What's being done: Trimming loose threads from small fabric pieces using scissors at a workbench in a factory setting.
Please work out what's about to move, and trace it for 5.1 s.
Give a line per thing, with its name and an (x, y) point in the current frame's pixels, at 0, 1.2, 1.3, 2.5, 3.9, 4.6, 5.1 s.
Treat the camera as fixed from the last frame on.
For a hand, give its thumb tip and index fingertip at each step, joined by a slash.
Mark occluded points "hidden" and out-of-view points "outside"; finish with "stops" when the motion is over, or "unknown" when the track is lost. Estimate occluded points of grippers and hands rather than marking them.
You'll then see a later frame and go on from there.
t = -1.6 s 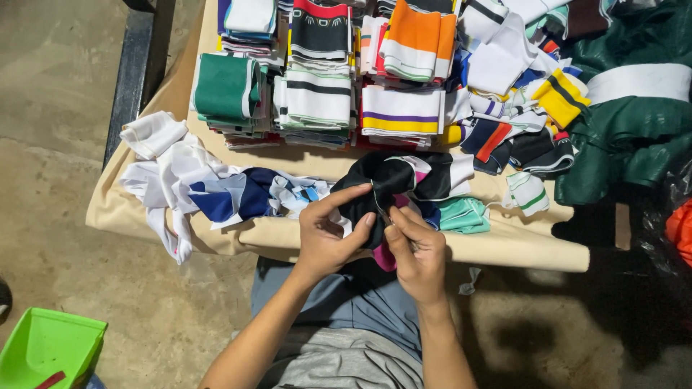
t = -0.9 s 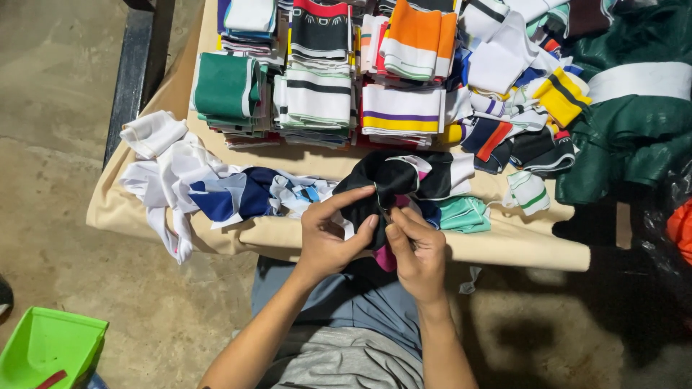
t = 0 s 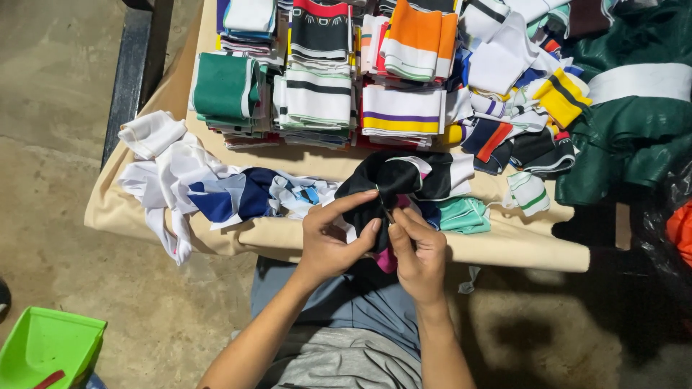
small white-handled thread snips: (389, 217) (394, 221) (393, 221) (398, 220) (400, 220) (405, 230) (419, 209)
left hand: (379, 221)/(376, 194) (384, 224)/(384, 195) (384, 224)/(384, 195) (389, 228)/(383, 186) (390, 231)/(383, 192) (360, 196)/(340, 161) (382, 222)/(344, 156)
right hand: (394, 220)/(377, 221) (400, 223)/(382, 222) (401, 222)/(380, 224) (402, 219)/(379, 221) (402, 217)/(383, 230) (410, 225)/(383, 217) (391, 200)/(396, 202)

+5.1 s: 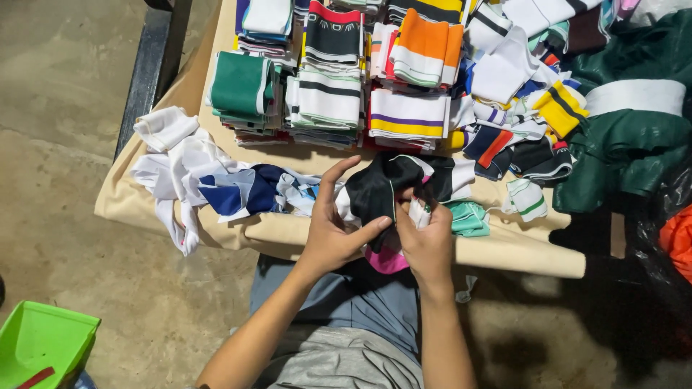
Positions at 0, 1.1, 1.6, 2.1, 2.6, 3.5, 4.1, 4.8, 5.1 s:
black, white and pink fabric piece: (381, 197) (400, 194) (398, 179) (386, 190) (396, 194) (382, 193) (376, 189) (371, 191) (368, 185)
small white-handled thread snips: (419, 210) (455, 196) (514, 184) (482, 193) (501, 204) (492, 182) (471, 182) (471, 187) (395, 204)
left hand: (384, 220)/(349, 156) (377, 202)/(419, 147) (307, 154)/(349, 112) (422, 264)/(416, 286) (404, 190)/(407, 181) (369, 181)/(357, 173) (365, 190)/(338, 154) (378, 197)/(373, 157) (372, 185)/(360, 142)
right hand: (392, 201)/(397, 203) (409, 202)/(418, 183) (482, 161)/(495, 187) (458, 176)/(473, 198) (466, 187)/(483, 208) (462, 161)/(477, 189) (448, 161)/(459, 188) (448, 167)/(456, 195) (405, 211)/(391, 226)

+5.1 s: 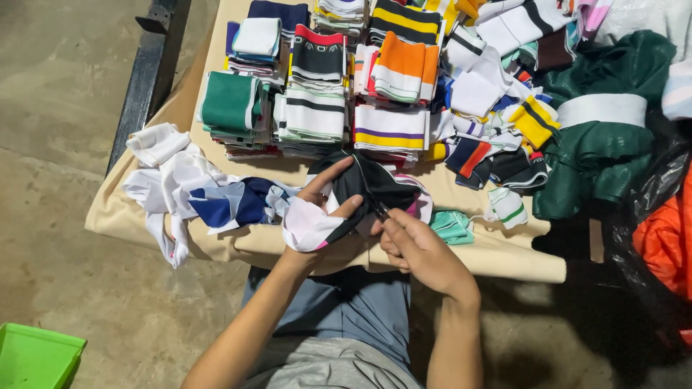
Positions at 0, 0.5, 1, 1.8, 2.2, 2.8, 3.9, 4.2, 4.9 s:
black, white and pink fabric piece: (355, 197) (350, 199) (352, 201) (351, 203) (349, 203) (348, 202) (347, 205) stops
left hand: (358, 196)/(346, 155) (363, 203)/(349, 159) (367, 206)/(354, 164) (367, 210)/(354, 166) (366, 209)/(352, 165) (365, 210)/(353, 165) (365, 211)/(351, 171) (368, 214)/(351, 169) (360, 203)/(345, 180)
right hand: (390, 220)/(378, 236) (391, 205)/(379, 233) (390, 207)/(379, 232) (390, 213)/(378, 229) (388, 214)/(377, 234) (388, 216)/(380, 233) (384, 219)/(366, 218) (386, 219)/(370, 228) (386, 219)/(378, 239)

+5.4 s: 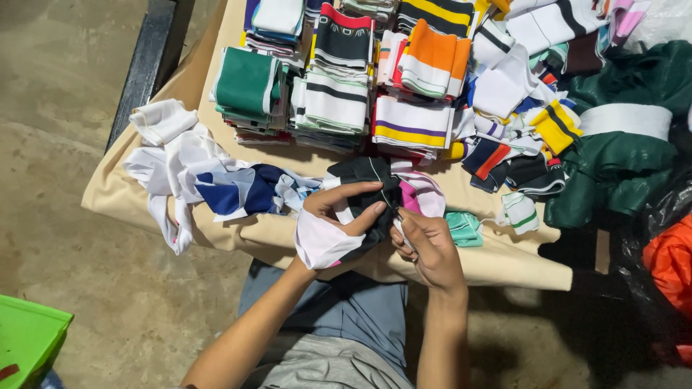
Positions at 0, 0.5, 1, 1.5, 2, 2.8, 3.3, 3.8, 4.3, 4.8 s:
left hand: (382, 205)/(379, 183) (386, 209)/(382, 182) (386, 209)/(383, 183) (388, 211)/(384, 183) (388, 214)/(383, 186) (386, 218)/(364, 169) (397, 214)/(383, 165) (396, 215)/(382, 166) (395, 222)/(380, 175) (393, 219)/(378, 172)
right hand: (405, 219)/(396, 243) (403, 217)/(397, 243) (403, 218)/(399, 243) (403, 216)/(401, 242) (403, 217)/(401, 241) (404, 218)/(388, 228) (408, 216)/(389, 220) (410, 218)/(389, 220) (408, 218)/(391, 228) (409, 219)/(393, 230)

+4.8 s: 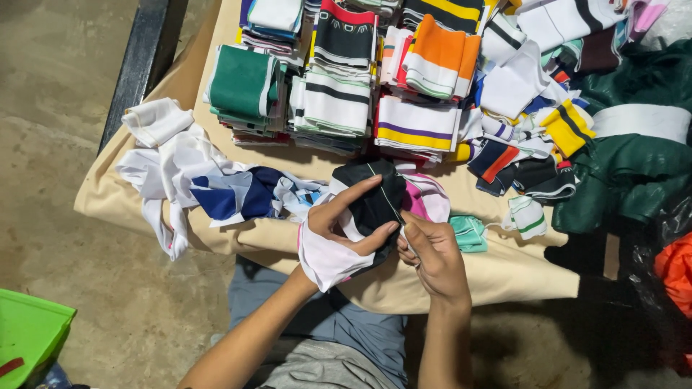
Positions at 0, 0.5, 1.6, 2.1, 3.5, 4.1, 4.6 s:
left hand: (391, 225)/(376, 176) (392, 229)/(375, 178) (392, 230)/(380, 181) (394, 231)/(383, 182) (397, 236)/(383, 178) (397, 239)/(388, 179) (390, 225)/(385, 185)

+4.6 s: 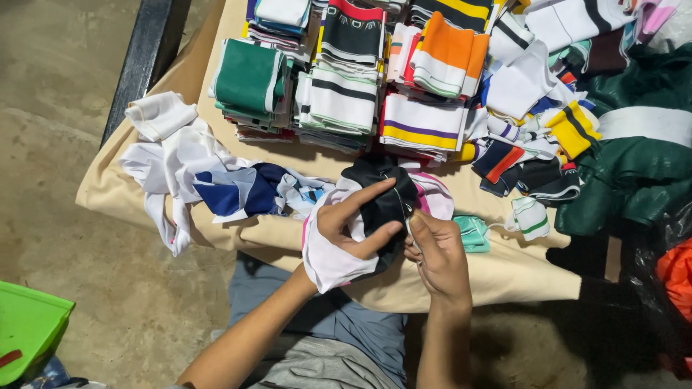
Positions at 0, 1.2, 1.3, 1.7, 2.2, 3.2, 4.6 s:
left hand: (395, 225)/(391, 184) (397, 227)/(386, 177) (398, 228)/(386, 178) (398, 230)/(389, 182) (399, 231)/(393, 182) (401, 235)/(396, 188) (395, 220)/(374, 167)
right hand: (414, 218)/(403, 238) (411, 220)/(404, 246) (412, 220)/(405, 247) (412, 218)/(405, 245) (413, 219)/(406, 245) (414, 220)/(405, 243) (412, 221)/(390, 220)

